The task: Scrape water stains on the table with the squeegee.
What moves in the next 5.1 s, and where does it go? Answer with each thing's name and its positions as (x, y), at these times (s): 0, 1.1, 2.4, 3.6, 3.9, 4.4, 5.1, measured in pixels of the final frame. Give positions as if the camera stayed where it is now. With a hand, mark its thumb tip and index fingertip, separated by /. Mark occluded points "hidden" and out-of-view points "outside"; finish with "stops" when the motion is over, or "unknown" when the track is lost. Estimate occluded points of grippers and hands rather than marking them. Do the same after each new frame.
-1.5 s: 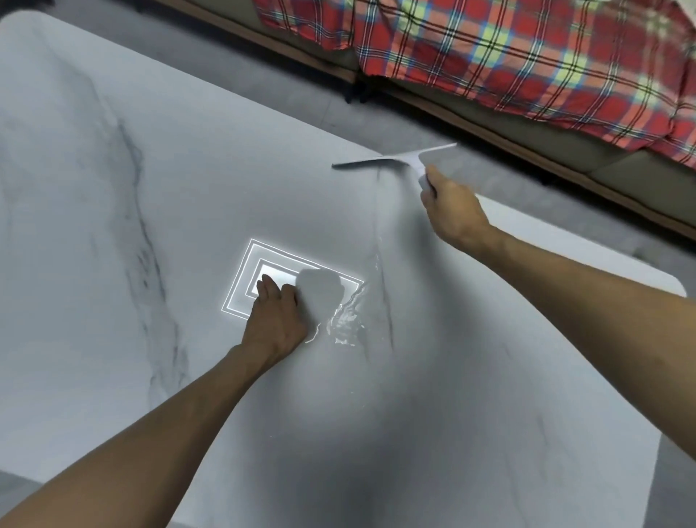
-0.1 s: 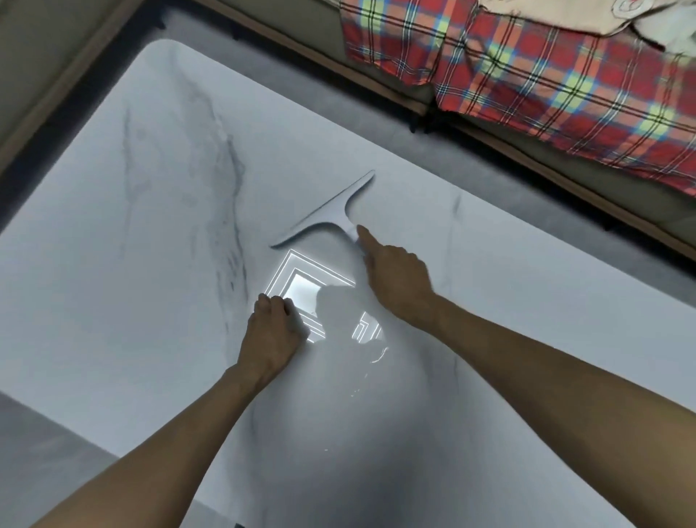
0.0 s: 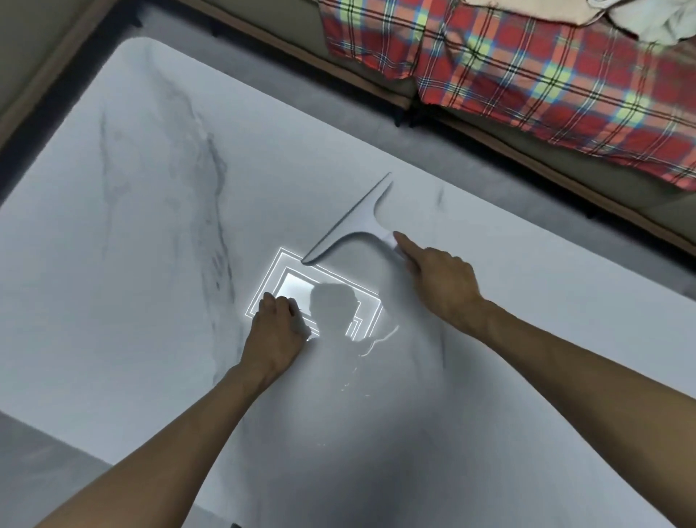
white squeegee: (363, 220) (518, 309) (480, 274) outside (254, 512) outside outside
left hand: (293, 326)/(292, 314) (370, 336)/(355, 308) (284, 410)/(293, 398) (174, 507)/(177, 489) outside/(225, 500) (257, 523)/(265, 498) outside
right hand: (417, 262)/(397, 232) (536, 343)/(538, 317) (486, 317)/(490, 288) outside (322, 519)/(300, 489) outside outside

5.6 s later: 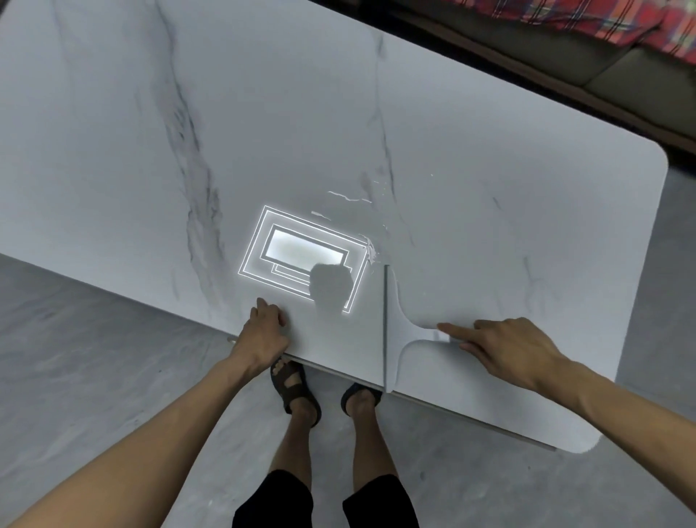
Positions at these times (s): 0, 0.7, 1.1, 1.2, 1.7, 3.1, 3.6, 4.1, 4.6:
white squeegee: (407, 331) (248, 314) (330, 218) (371, 220) (435, 204) (489, 61) (473, 180) (422, 52) (427, 173)
left hand: (275, 337)/(282, 325) (223, 304)/(216, 297) (274, 309)/(276, 294) (289, 309)/(288, 296) (307, 247)/(306, 257) (336, 198)/(329, 187) (335, 201)/(327, 192) (312, 183)/(311, 181) (332, 205)/(334, 198)
right hand: (459, 338)/(437, 318) (289, 288)/(269, 285) (385, 217)/(368, 209) (423, 224)/(404, 214) (491, 215)/(476, 201) (505, 84)/(506, 81) (492, 216)/(491, 193) (411, 85)/(420, 72) (476, 203)/(461, 179)

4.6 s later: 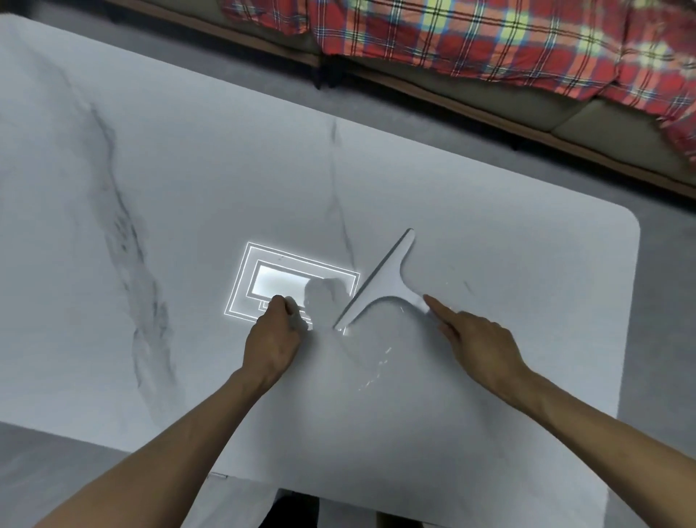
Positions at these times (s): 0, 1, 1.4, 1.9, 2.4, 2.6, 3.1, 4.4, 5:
white squeegee: (390, 283) (509, 284) (554, 192) (518, 296) (496, 203) (458, 265) (520, 378) (465, 428) outside
left hand: (291, 323)/(291, 317) (388, 324)/(373, 300) (386, 330)/(375, 304) (384, 331)/(374, 310) (343, 365)/(333, 351) (339, 391)/(331, 383) (344, 426)/(338, 412) (330, 467)/(323, 446) (305, 509)/(306, 485)
right hand: (444, 317)/(427, 290) (534, 324)/(533, 291) (564, 216)/(555, 220) (533, 335)/(536, 303) (500, 240)/(502, 214) (480, 315)/(477, 279) (574, 429)/(557, 393) (528, 479)/(509, 441) outside/(403, 509)

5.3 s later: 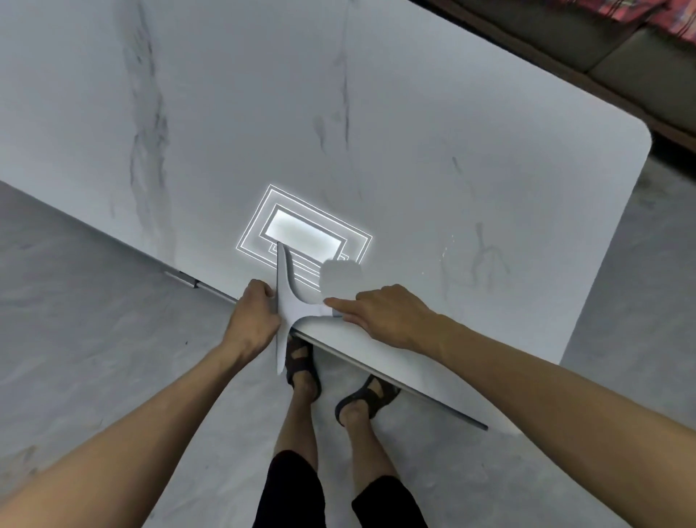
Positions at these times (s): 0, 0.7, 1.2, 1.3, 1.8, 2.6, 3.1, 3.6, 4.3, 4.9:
white squeegee: (295, 309) (447, 349) (376, 352) (409, 346) (517, 353) (389, 283) (522, 249) (537, 107) (629, 118) (595, 221)
left hand: (278, 312)/(273, 301) (326, 342)/(324, 322) (318, 336)/(319, 319) (323, 337)/(323, 320) (361, 336)/(362, 321) (334, 290)/(336, 275) (387, 259)/(392, 251) (393, 237)/(391, 223) (438, 235)/(438, 221) (458, 235)/(444, 213)
right hand: (354, 312)/(332, 297) (516, 367)/(486, 342) (432, 353)/(409, 338) (465, 350)/(440, 332) (594, 374)/(553, 345) (445, 286)/(426, 275) (586, 282)/(568, 260) (556, 131)/(551, 125) (635, 144)/(634, 131) (621, 260)/(619, 235)

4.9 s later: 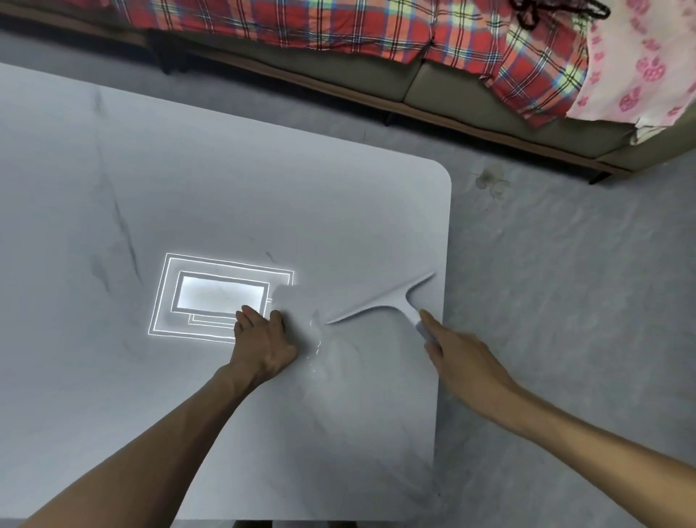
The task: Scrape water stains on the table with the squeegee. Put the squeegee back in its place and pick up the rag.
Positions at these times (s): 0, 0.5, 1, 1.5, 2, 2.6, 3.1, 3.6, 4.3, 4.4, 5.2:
white squeegee: (398, 299) (424, 212) (398, 273) (268, 290) (241, 268) (305, 382) (368, 443) outside hidden hidden outside
left hand: (288, 339)/(274, 313) (273, 346)/(272, 327) (230, 370)/(232, 361) (187, 391)/(186, 375) (158, 395)/(158, 395) (192, 476)/(191, 459) outside unknown
right hand: (426, 339)/(424, 306) (419, 258)/(429, 226) (401, 316)/(416, 282) (303, 353)/(296, 310) (274, 305)/(268, 272) (370, 410)/(343, 376) (426, 481)/(420, 483) outside unknown

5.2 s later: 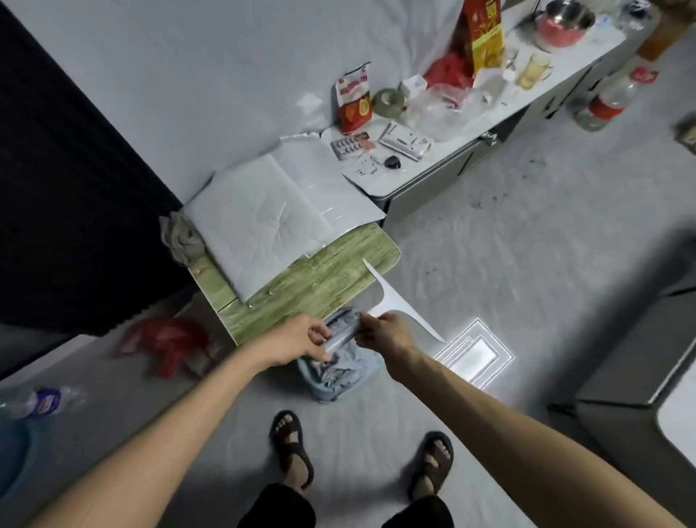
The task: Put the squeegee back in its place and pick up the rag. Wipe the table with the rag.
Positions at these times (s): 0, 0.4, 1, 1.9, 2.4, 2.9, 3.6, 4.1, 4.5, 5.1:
white squeegee: (387, 305) (346, 278) (333, 268) (335, 266) (335, 266) (335, 266) hidden hidden hidden hidden
blue-gray rag: (343, 365) (343, 365) (343, 365) (346, 353) (358, 356) (535, 398) outside outside outside outside
left hand: (328, 363)/(330, 340) (293, 311)/(294, 303) (284, 305)/(283, 296) (323, 347)/(310, 352) (383, 339)/(378, 331) (649, 445)/(647, 432) outside outside outside outside
right hand: (361, 316)/(361, 328) (324, 285)/(325, 291) (321, 283)/(323, 285) (341, 353)/(338, 347) (397, 322)/(380, 338) (651, 423)/(647, 419) outside outside outside outside

